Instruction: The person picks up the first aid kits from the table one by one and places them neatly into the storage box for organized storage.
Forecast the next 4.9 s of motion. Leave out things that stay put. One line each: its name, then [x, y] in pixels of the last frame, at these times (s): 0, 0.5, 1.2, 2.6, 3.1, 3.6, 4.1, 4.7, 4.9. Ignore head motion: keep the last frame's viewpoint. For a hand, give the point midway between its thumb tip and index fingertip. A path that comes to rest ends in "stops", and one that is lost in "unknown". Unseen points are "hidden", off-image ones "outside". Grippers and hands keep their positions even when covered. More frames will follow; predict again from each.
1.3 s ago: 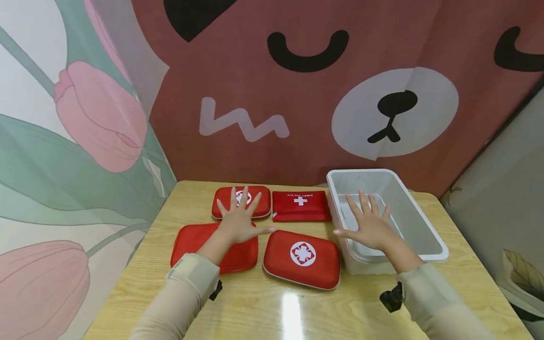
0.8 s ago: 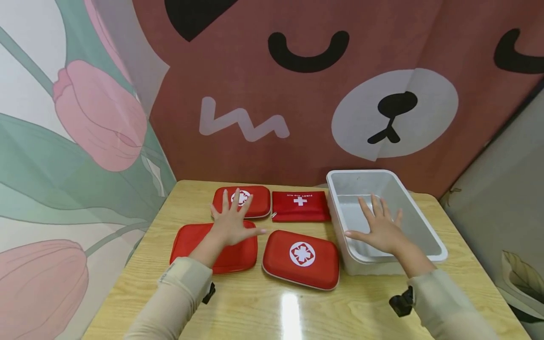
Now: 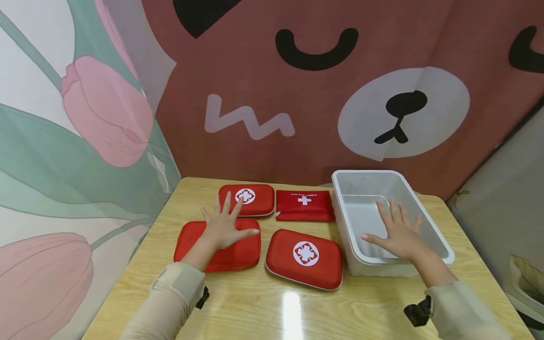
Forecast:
left hand: [252, 213] [245, 216] [231, 221] [197, 231] [192, 234] [190, 241] [189, 246] [190, 255] [191, 258]
right hand: [375, 218] [386, 223] [403, 229] [426, 239] [432, 242] stops

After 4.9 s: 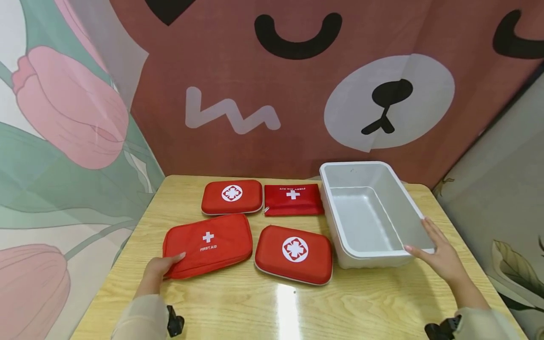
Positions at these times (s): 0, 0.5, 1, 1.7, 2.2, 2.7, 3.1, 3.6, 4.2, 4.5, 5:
large red fabric first aid pouch: [208, 244] [208, 242] [208, 236] [208, 229] [214, 221] [232, 216] [242, 207] [254, 202] [267, 198] [272, 198] [281, 199]
left hand: [178, 260] [176, 255] [168, 246] [163, 237] [168, 229] [187, 218] [197, 210] [208, 204] [221, 201] [226, 199] [234, 199]

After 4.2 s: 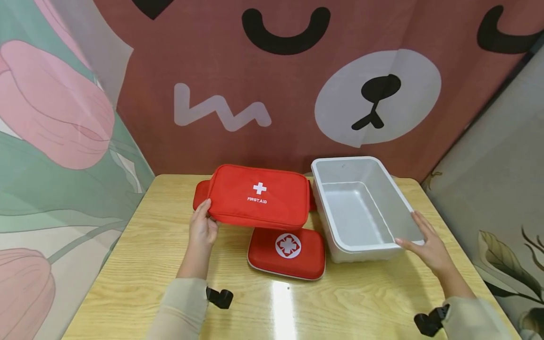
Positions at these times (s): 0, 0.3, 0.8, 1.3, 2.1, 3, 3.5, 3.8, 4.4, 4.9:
large red fabric first aid pouch: [258, 195] [264, 195] [273, 195] [281, 195] [293, 191] [311, 187] [320, 188] [324, 187] [337, 190] [344, 193]
left hand: [212, 199] [217, 197] [226, 197] [235, 194] [246, 186] [266, 177] [275, 174] [280, 171] [294, 170] [302, 172]

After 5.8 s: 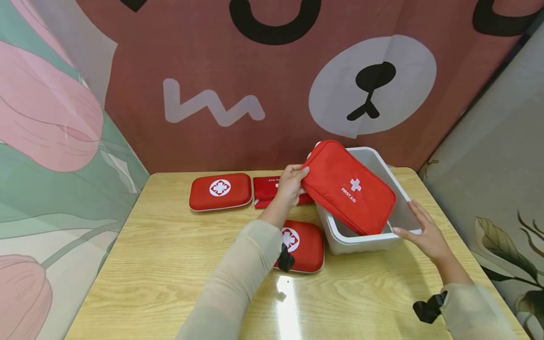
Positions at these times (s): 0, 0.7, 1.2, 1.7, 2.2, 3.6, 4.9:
large red fabric first aid pouch: [349, 188] [355, 192] [356, 194] [356, 196] [360, 203] [356, 199] [350, 202]
left hand: [310, 166] [327, 167] [336, 167] [344, 166] [352, 171] [334, 172] [329, 175]

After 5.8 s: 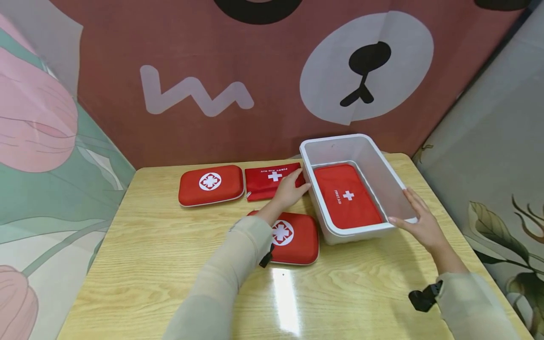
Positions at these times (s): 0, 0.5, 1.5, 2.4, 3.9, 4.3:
red hard-shell first aid case with round emblem: [280, 237] [280, 237] [280, 237] [280, 237] [279, 248] [279, 235]
left hand: [308, 176] [301, 189] [289, 210] [280, 222] [271, 234] [270, 224]

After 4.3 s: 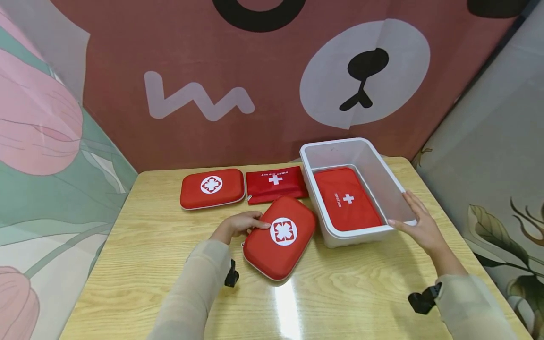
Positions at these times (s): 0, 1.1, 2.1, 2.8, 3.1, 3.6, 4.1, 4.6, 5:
red hard-shell first aid case with round emblem: [280, 237] [277, 208] [283, 187] [295, 182] [303, 179] [313, 174] [325, 173] [336, 172] [343, 172]
left hand: [270, 227] [263, 199] [267, 186] [277, 183] [285, 179] [297, 176] [309, 174] [321, 172] [330, 171]

